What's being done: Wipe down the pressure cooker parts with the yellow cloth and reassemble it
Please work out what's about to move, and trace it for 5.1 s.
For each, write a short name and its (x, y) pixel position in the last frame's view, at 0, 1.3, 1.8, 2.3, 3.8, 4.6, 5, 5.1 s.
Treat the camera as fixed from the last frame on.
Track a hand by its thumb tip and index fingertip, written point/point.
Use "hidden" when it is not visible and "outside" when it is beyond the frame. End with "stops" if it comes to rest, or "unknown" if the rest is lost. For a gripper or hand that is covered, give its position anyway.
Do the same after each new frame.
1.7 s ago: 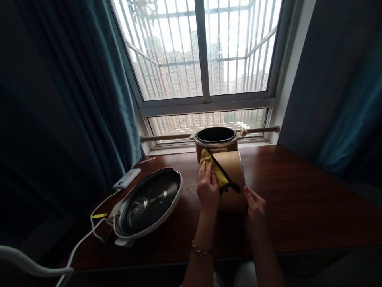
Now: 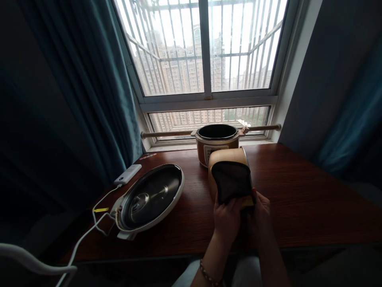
yellow cloth with dark trim: (233, 183) (213, 190) (216, 192) (216, 190) (228, 203) (215, 195) (205, 193) (205, 194)
left hand: (236, 206)/(241, 195) (215, 196)/(212, 183) (231, 206)/(233, 193) (232, 205)/(235, 193) (242, 212)/(243, 201) (234, 209)/(233, 195) (214, 198)/(209, 187) (211, 196)/(207, 186)
right hand: (252, 191)/(245, 198) (253, 190)/(249, 206) (252, 178)/(252, 196) (247, 176)/(250, 193) (248, 187)/(241, 188) (248, 192)/(246, 189) (250, 191)/(250, 188) (250, 192)/(250, 188)

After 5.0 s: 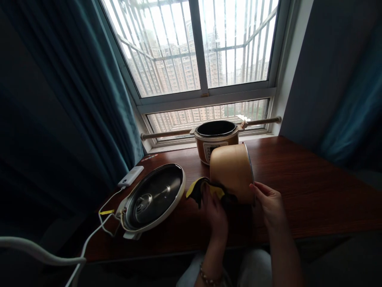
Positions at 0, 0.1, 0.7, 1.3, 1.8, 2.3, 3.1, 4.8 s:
yellow cloth with dark trim: (206, 190) (207, 191) (212, 193) (206, 197) (209, 193) (203, 193) (215, 200) hidden
left hand: (215, 195)/(210, 184) (212, 192)/(208, 183) (219, 201)/(212, 190) (223, 201)/(219, 189) (221, 202)/(217, 190) (210, 198)/(205, 189) (235, 210)/(234, 198) unknown
right hand: (251, 186)/(251, 182) (251, 187)/(251, 182) (255, 185)/(249, 182) (244, 188)/(242, 182) (246, 189)/(242, 186) (244, 187)/(241, 184) (250, 192)/(244, 188) (249, 190)/(249, 187)

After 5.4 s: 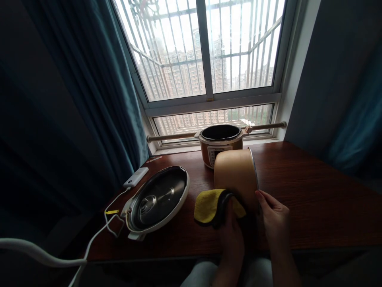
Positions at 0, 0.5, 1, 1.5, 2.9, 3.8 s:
yellow cloth with dark trim: (216, 206) (216, 201) (235, 212) (223, 203) (214, 210) (227, 223)
golden inner pot: (236, 179) (237, 178) (240, 176) (239, 177) (227, 176) (230, 178)
left hand: (231, 214)/(230, 201) (220, 207)/(217, 196) (251, 228)/(256, 217) (229, 212)/(221, 198) (232, 213)/(220, 202) (257, 233)/(238, 215)
right hand: (256, 193)/(256, 191) (259, 196)/(256, 192) (264, 192)/(258, 192) (263, 193)/(259, 188) (245, 199)/(242, 192) (249, 197)/(245, 193)

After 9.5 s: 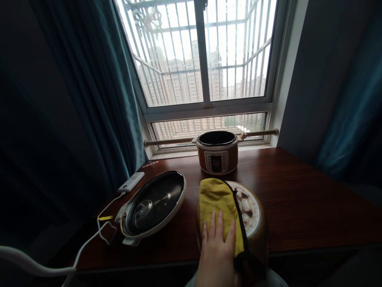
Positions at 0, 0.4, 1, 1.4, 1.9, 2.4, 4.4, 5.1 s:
yellow cloth with dark trim: (220, 212) (236, 227) (245, 214) (248, 203) (221, 198) (220, 196) (234, 227) (280, 234)
golden inner pot: hidden (223, 223) (226, 226) (231, 229) stops
left hand: (230, 255)/(234, 220) (209, 245)/(210, 220) (203, 213)/(197, 204) (203, 213)/(198, 204) stops

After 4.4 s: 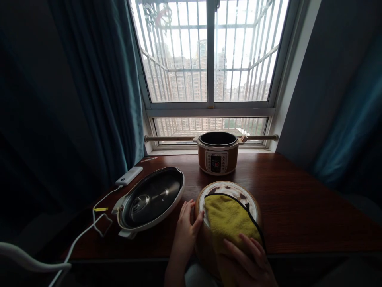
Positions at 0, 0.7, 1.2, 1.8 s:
yellow cloth with dark trim: (232, 226) (275, 237) (258, 230) (234, 221)
left hand: (202, 211)/(199, 203) (202, 211)/(199, 203) (202, 211)/(199, 203) (191, 219)/(195, 231)
right hand: (231, 268)/(221, 257) (269, 253)/(266, 246) unknown

